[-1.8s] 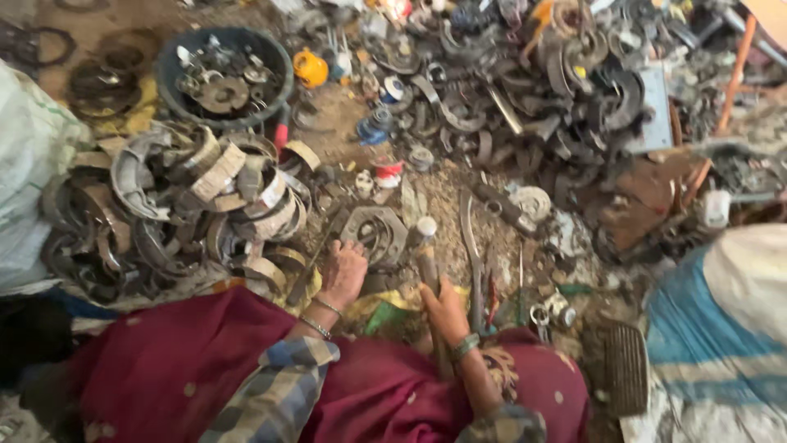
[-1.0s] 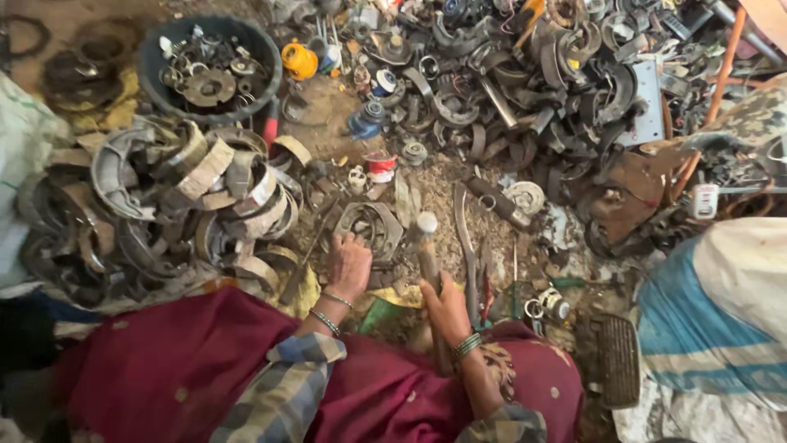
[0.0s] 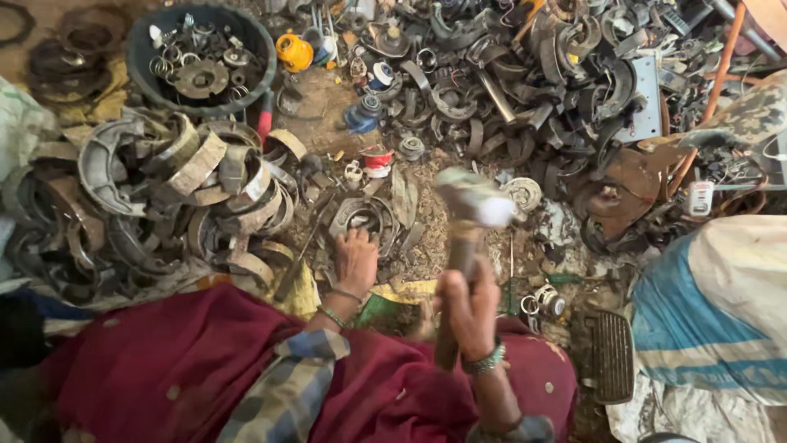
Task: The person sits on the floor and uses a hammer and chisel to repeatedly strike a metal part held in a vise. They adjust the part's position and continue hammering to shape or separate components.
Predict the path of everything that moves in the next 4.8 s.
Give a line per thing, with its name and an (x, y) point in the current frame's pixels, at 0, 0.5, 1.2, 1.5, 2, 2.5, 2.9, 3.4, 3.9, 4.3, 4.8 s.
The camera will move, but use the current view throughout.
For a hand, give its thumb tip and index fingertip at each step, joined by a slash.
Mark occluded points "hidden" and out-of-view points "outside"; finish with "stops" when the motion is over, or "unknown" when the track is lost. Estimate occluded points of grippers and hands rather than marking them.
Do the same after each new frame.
wooden-handled hammer: (462, 252) (431, 283) (416, 273) (426, 274) (462, 261) (493, 263) (416, 276) (451, 269) (495, 277) stops
curved metal brake shoe: (360, 221) (357, 228) (361, 221) (355, 224) (361, 220) (359, 226) (357, 221) (349, 224) (344, 227) (340, 230) (406, 299)
left hand: (374, 250)/(372, 249) (369, 248)/(368, 247) (374, 243)/(374, 243) (368, 248)/(369, 231) (376, 245)/(374, 245) (375, 248)/(373, 248) (368, 241)/(367, 243) (352, 256)/(355, 240) (362, 259)/(349, 240) (349, 252)/(341, 239) (398, 310)/(398, 296)
right hand: (452, 268)/(452, 263) (425, 289)/(432, 290) (412, 290)/(424, 279) (420, 287)/(427, 282) (441, 274)/(441, 271) (478, 276)/(484, 267) (410, 295)/(425, 285) (441, 283)/(445, 285) (483, 282)/(496, 281) (474, 284)/(499, 272) (470, 288)/(485, 270)

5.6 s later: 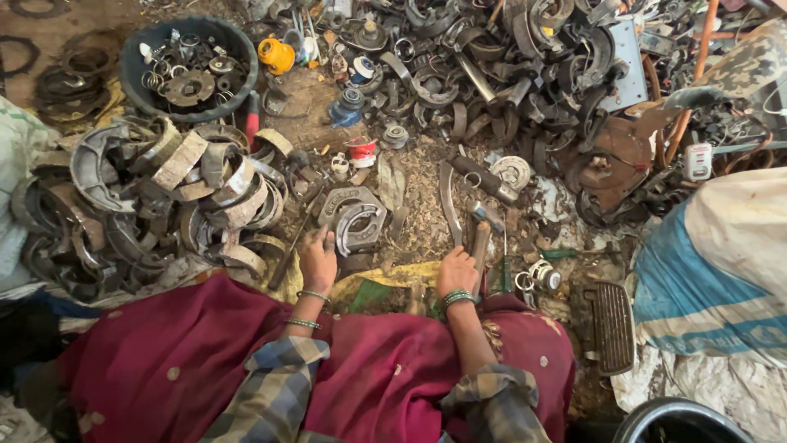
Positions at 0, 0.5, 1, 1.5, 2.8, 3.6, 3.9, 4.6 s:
long curved machete: (454, 224) (452, 229) (452, 230) (383, 234) (389, 219) (499, 167) (396, 229) (371, 227)
left hand: (333, 235)/(326, 226) (342, 235)/(331, 223) (346, 234)/(348, 209) (346, 229)/(349, 219) (347, 220)/(349, 222) (345, 218)/(346, 220) (345, 224)/(346, 222) (343, 217)/(344, 218)
right hand: (453, 260)/(459, 252) (446, 258)/(457, 255) (436, 256)/(439, 260) (390, 290)/(397, 270) (392, 277)/(404, 262) (438, 248)/(441, 239) (400, 277)/(405, 268) (386, 277)/(392, 273)

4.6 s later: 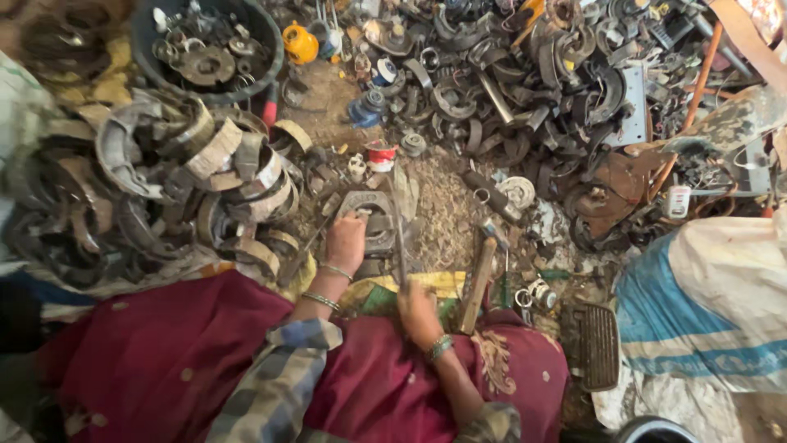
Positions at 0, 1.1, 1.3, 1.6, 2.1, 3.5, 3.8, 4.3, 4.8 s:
long curved machete: (400, 240) (630, 290) (400, 243) (571, 200) (443, 212) (443, 209) (441, 235) (437, 231) (650, 298)
curved metal brake shoe: (375, 223) (381, 230) (376, 229) (378, 226) (370, 224) (363, 239) (389, 226) stops
left hand: (363, 225)/(362, 227) (367, 232)/(362, 233) (361, 232)/(361, 233) (366, 233)/(363, 233) (353, 236)/(354, 236) (357, 251)/(349, 240) (380, 234)/(377, 220) (372, 227)/(372, 225) (371, 226)/(368, 225)
right hand: (405, 290)/(410, 286) (479, 269)/(482, 260) (402, 290)/(411, 283) (475, 256)/(473, 253) (423, 279)/(431, 274) (417, 281)/(426, 269) (415, 292)/(418, 289) (418, 295)/(424, 291) (484, 282)/(485, 274)

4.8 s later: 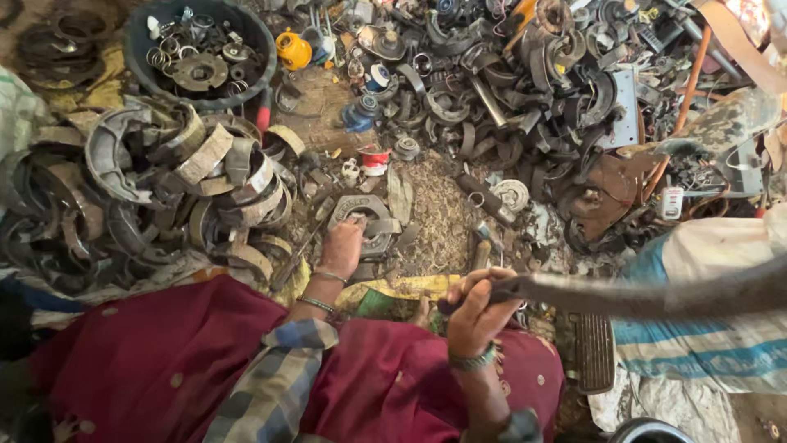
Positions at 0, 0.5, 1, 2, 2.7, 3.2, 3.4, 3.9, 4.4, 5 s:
long curved machete: (639, 297) (531, 193) (454, 224) (482, 216) (397, 233) (520, 219) (423, 241) (390, 237) (526, 213) (533, 217)
right hand: (475, 283)/(476, 275) (454, 275)/(462, 267) (438, 280)/(440, 278) (425, 279)/(429, 275) (408, 285)/(414, 285) (432, 275)/(435, 273) (413, 284)/(420, 285) (395, 291)/(403, 285) (439, 271)/(442, 265) (438, 271)/(443, 270)

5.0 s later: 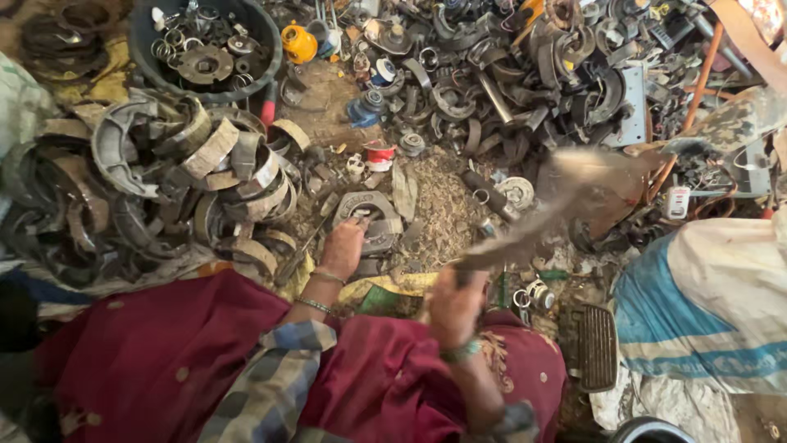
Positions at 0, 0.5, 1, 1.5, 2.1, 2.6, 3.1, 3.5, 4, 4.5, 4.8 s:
long curved machete: (539, 219) (548, 201) (486, 205) (435, 227) (406, 243) (398, 241) (483, 226) (409, 243) (414, 254) stops
curved metal brake shoe: (381, 226) (383, 231) (382, 231) (379, 227) (372, 232) (369, 225) (368, 233) (346, 246) (371, 242) (373, 235) (378, 253)
left hand: (363, 232)/(365, 224) (364, 234)/(366, 227) (363, 237)/(366, 231) (364, 237)/(363, 236) (357, 232)/(356, 231) (352, 235)/(353, 231) (349, 244)/(352, 232) (338, 258)/(335, 239) (377, 263)/(367, 239) (371, 239)/(363, 222) (392, 276)/(387, 246)
right hand: (442, 271)/(447, 270) (461, 271)/(463, 266) (455, 274)/(457, 271) (426, 286)/(433, 282) (407, 299)/(410, 292) (405, 292)/(409, 286) (422, 280)/(424, 281) (401, 296)/(404, 305) (400, 298)/(401, 301) (394, 302)/(398, 303) (393, 305)/(396, 303)

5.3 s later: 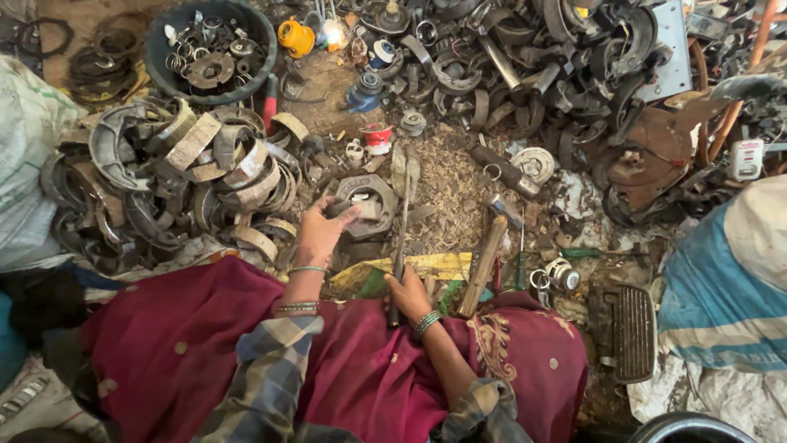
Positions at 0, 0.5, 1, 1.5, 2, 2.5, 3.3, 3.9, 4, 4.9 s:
long curved machete: (403, 225) (403, 225) (404, 224) (418, 192) (442, 202) (419, 233) (462, 190) (479, 182) (604, 239) (388, 234)
curved metal brake shoe: (354, 210) (362, 208) (362, 214) (362, 205) (365, 205) (360, 211) (365, 211) (370, 215) (368, 213) (361, 216)
right hand: (386, 277)/(394, 276) (386, 276)/(394, 275) (389, 273)/(392, 270) (398, 282)/(415, 261) (415, 288)/(423, 268) (413, 296)/(422, 282) (431, 277)/(435, 265) (429, 271)/(429, 257) (462, 265)/(456, 264) (396, 280)/(397, 276)

